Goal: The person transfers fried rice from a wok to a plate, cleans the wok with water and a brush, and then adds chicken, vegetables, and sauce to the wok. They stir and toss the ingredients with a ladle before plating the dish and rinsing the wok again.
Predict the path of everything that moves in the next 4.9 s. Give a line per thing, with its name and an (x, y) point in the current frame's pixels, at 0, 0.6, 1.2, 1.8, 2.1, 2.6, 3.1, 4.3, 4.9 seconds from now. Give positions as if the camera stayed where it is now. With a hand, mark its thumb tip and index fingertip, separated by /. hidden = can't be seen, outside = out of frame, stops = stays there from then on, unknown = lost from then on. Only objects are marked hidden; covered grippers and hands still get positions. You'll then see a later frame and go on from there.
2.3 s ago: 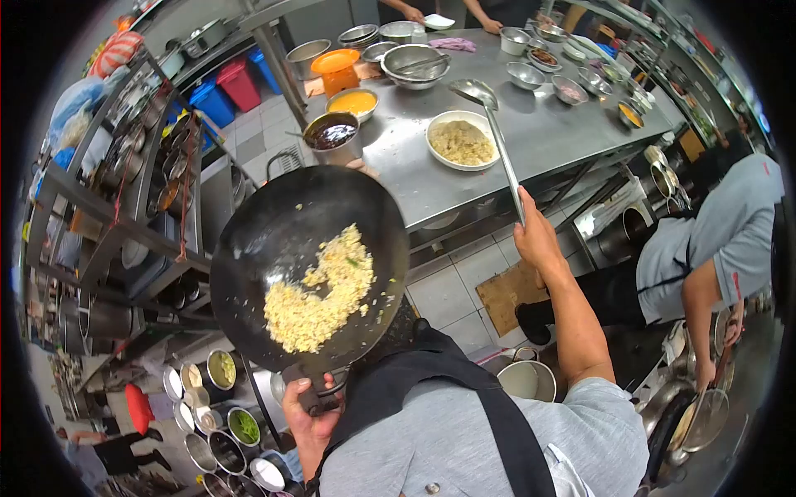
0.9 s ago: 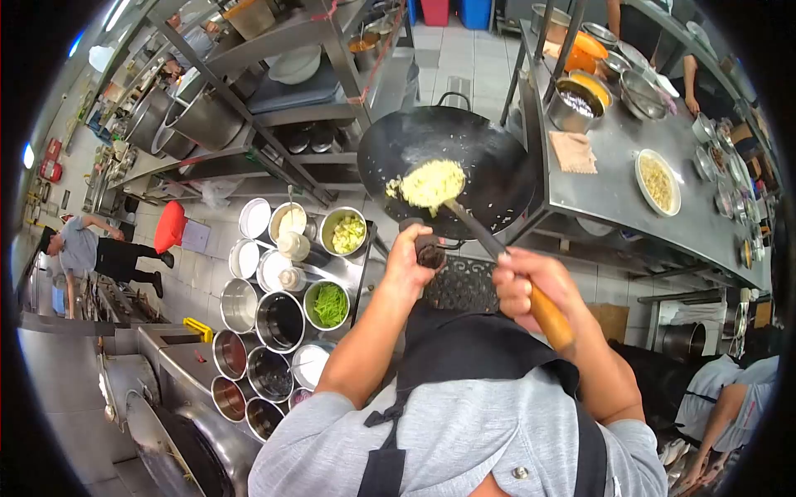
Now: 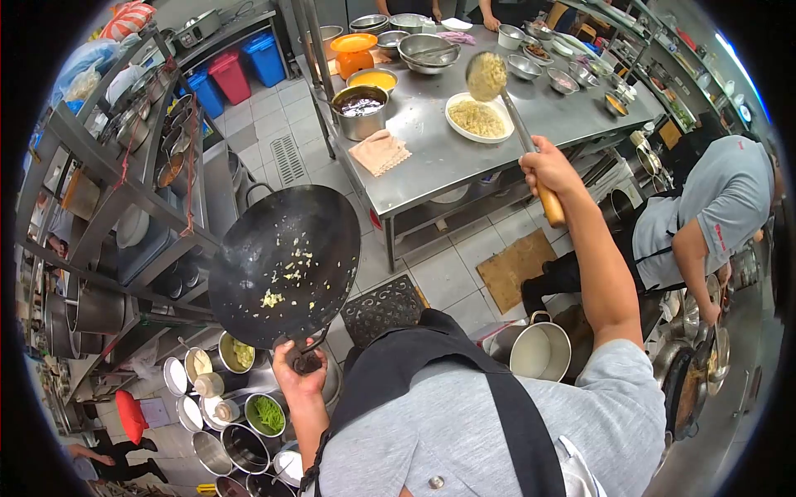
large black wok: (285, 266) (284, 270) (292, 259) (276, 251) (265, 263) (307, 272) (324, 295) outside outside
steel ladle with wooden handle: (519, 128) (504, 147) (436, 194) (368, 220) (379, 209) (336, 288) (516, 150) (239, 190) (194, 458)
dark folded cloth: (302, 357) (304, 359) (302, 342) (293, 305) (300, 340) (315, 335) (329, 348) outside outside
left hand: (288, 342)/(287, 338) (289, 345)/(290, 340) (288, 325)/(292, 324) (281, 296)/(286, 299) (285, 325)/(288, 323) (303, 316)/(305, 320) (320, 331)/(320, 336) outside outside
right hand: (519, 159)/(521, 141) (508, 200)/(516, 173) (454, 266)/(458, 251) (414, 291)/(412, 266) (424, 261)/(415, 229) (368, 311)/(356, 301) (534, 199)/(535, 170) (303, 228)/(285, 219) (235, 433)/(218, 440)

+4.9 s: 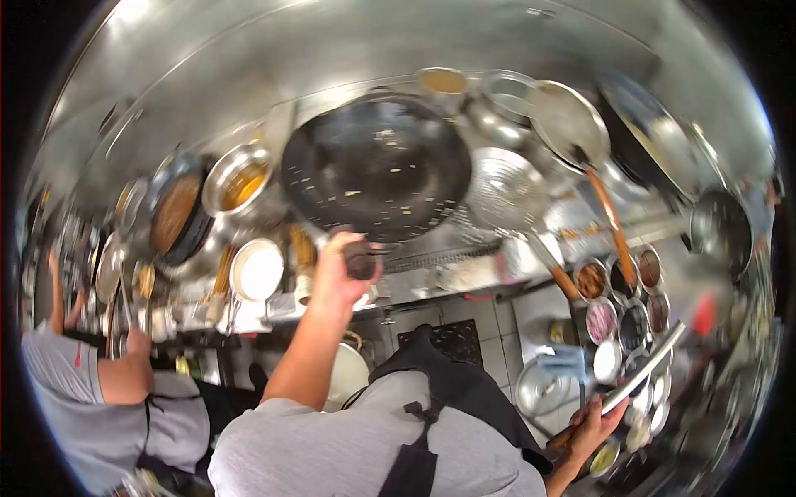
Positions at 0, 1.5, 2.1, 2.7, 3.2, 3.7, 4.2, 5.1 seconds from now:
large black wok: (376, 168) (386, 146) (378, 144) (374, 150) (373, 151) (384, 143) (383, 142) (375, 153)
steel ladle with wooden handle: (657, 355) (492, 96) (514, 61) (485, 160) (446, 180) (523, 24) (506, 108) (470, 185)
dark folded cloth: (359, 260) (407, 355) (414, 209) (413, 228) (415, 221) stops
left hand: (356, 231)/(357, 232) (402, 347)/(395, 339) (421, 228)/(411, 184) (414, 246)/(413, 200) (418, 240)/(411, 197) (426, 233)/(414, 190) (424, 233)/(412, 191) (423, 239)/(413, 197)
right hand: (596, 398)/(620, 380) (489, 126)/(497, 117) (514, 55)/(517, 56) (523, 203)/(499, 188) (475, 253)/(473, 224) (509, 36)/(510, 36) (490, 121)/(496, 118) (518, 215)/(492, 208)

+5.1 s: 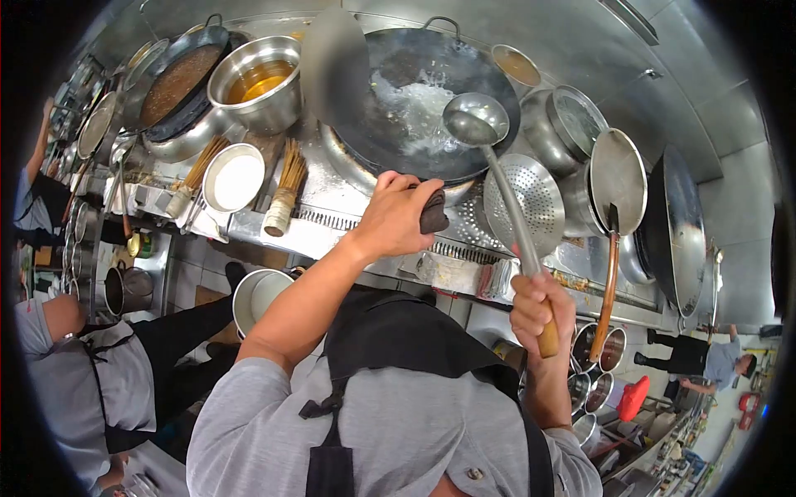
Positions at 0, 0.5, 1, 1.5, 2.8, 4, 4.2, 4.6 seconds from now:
steel ladle with wooden handle: (512, 211) (578, 142) (620, 125) (467, 187) (326, 181) (360, 173) (356, 158) (364, 161)
dark folded cloth: (433, 211) (436, 211) (435, 210) (424, 171) (273, 212) (328, 203) (309, 166) (319, 176)
bamboo wok brush: (286, 189) (286, 189) (286, 189) (286, 189) (555, 157) (451, 108) (430, 134) (417, 124)
left hand: (429, 233)/(440, 184) (434, 231)/(447, 181) (433, 229)/(442, 178) (415, 154)/(450, 146) (251, 201)/(291, 174) (334, 200)/(351, 174) (293, 154)/(323, 150) (306, 163)/(335, 159)
right hand: (544, 274)/(520, 248) (553, 155)/(565, 155) (621, 135)/(621, 142) (507, 204)/(473, 194) (548, 201)/(543, 171) (471, 128)/(471, 113) (463, 141)/(461, 120) (460, 149)/(447, 126)

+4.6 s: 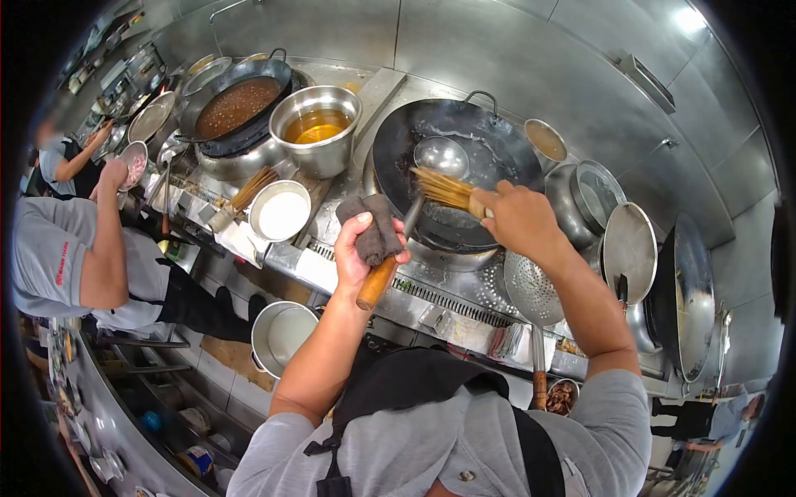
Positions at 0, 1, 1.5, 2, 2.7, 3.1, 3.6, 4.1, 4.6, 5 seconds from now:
steel ladle with wooden handle: (409, 221) (405, 224) (406, 234) (405, 237) (350, 261) (349, 256) (354, 258) (452, 244) (544, 332) (526, 340)
dark folded cloth: (371, 227) (393, 276) (391, 278) (393, 282) (346, 315) (341, 309) (345, 315) (421, 304) (556, 362) (524, 339)
bamboo wok brush: (454, 193) (528, 163) (492, 191) (466, 171) (455, 176) (454, 163) (506, 174) (597, 279) (617, 305) (600, 281)
left hand: (362, 214)/(386, 215) (404, 288)/(407, 243) (401, 298)/(413, 247) (402, 305)/(413, 254) (348, 332)/(346, 301) (345, 327)/(343, 296) (350, 334)/(349, 302) (414, 340)/(443, 266) (560, 375)/(567, 349) (523, 356)/(539, 326)
right hand: (489, 219)/(480, 199) (548, 185)/(550, 169) (518, 198)/(511, 189) (491, 203)/(487, 182) (492, 190)/(482, 169) (486, 168)/(461, 152) (524, 221)/(529, 185) (599, 311)/(606, 295) (635, 342)/(620, 324) (603, 317)/(611, 303)

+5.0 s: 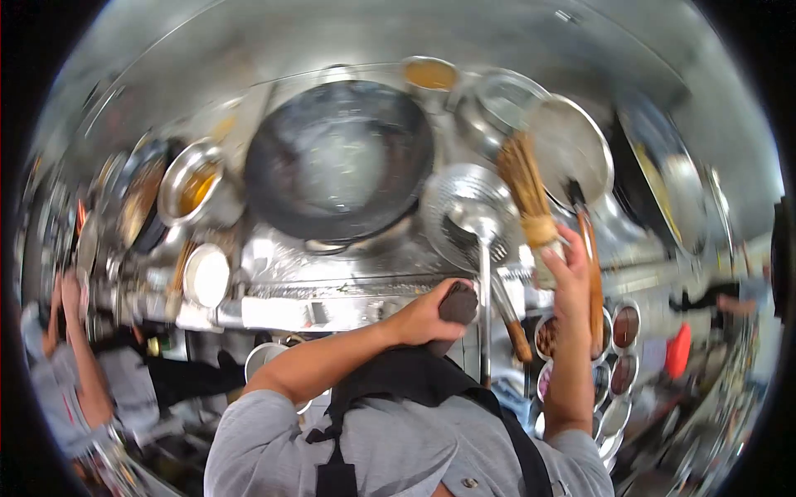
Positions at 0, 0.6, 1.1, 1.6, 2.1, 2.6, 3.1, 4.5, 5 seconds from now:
large black wok: (338, 160) (334, 161) (327, 163) (326, 162) (322, 163) (319, 164) (315, 165) stops
dark folded cloth: (456, 309) (334, 276) (326, 270) (337, 266) (336, 268) (337, 266) (339, 269) (344, 268) (293, 335)
bamboo wok brush: (530, 205) (283, 179) (319, 152) (291, 153) (309, 150) (294, 144) (288, 163) (460, 79) (419, 315)
left hand: (461, 329)/(470, 288) (341, 289)/(325, 238) (335, 289)/(319, 238) (345, 282)/(331, 234) (344, 283)/(330, 235) (345, 285)/(331, 236) (346, 286)/(334, 236) (352, 283)/(337, 236) (286, 326)/(304, 322)
right hand: (543, 251)/(553, 227) (297, 170)/(299, 160) (333, 156)/(336, 143) (303, 161)/(308, 150) (323, 153)/(327, 145) (302, 147)/(308, 136) (304, 165)/(305, 156) (465, 91)/(477, 83) (428, 344)/(437, 320)

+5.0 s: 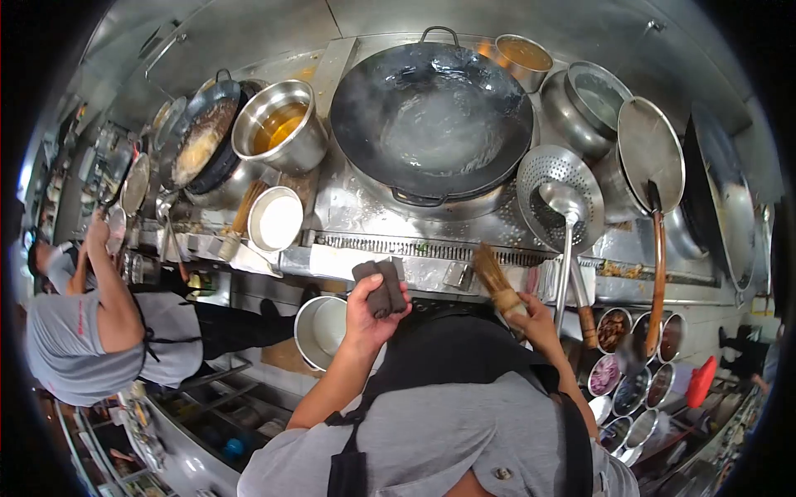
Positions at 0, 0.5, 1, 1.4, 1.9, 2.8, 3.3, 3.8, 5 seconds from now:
large black wok: (432, 121) (447, 119) (467, 121) (435, 132) (431, 131) (482, 122) (464, 132) (433, 131) (421, 102)
dark folded cloth: (381, 286) (418, 209) (440, 221) (372, 235) (368, 243) (383, 252) (358, 231) (379, 226) (454, 216)
bamboo wok brush: (500, 286) (509, 266) (524, 263) (549, 264) (515, 253) (463, 186) (488, 160) (520, 271) (449, 121)
left hand: (375, 276)/(393, 274) (416, 182)/(423, 188) (439, 206)/(445, 205) (380, 227)/(376, 218) (377, 238)/(367, 218) (401, 251)/(381, 220) (370, 219)/(357, 197) (379, 207)/(380, 207) (454, 243)/(456, 189)
right hand: (506, 316)/(515, 294) (510, 307)/(527, 281) (524, 308)/(540, 280) (544, 317)/(566, 287) (520, 311)/(538, 273) (478, 235)/(483, 198) (494, 203)/(500, 167) (510, 321)/(530, 292) (465, 133)/(468, 119)

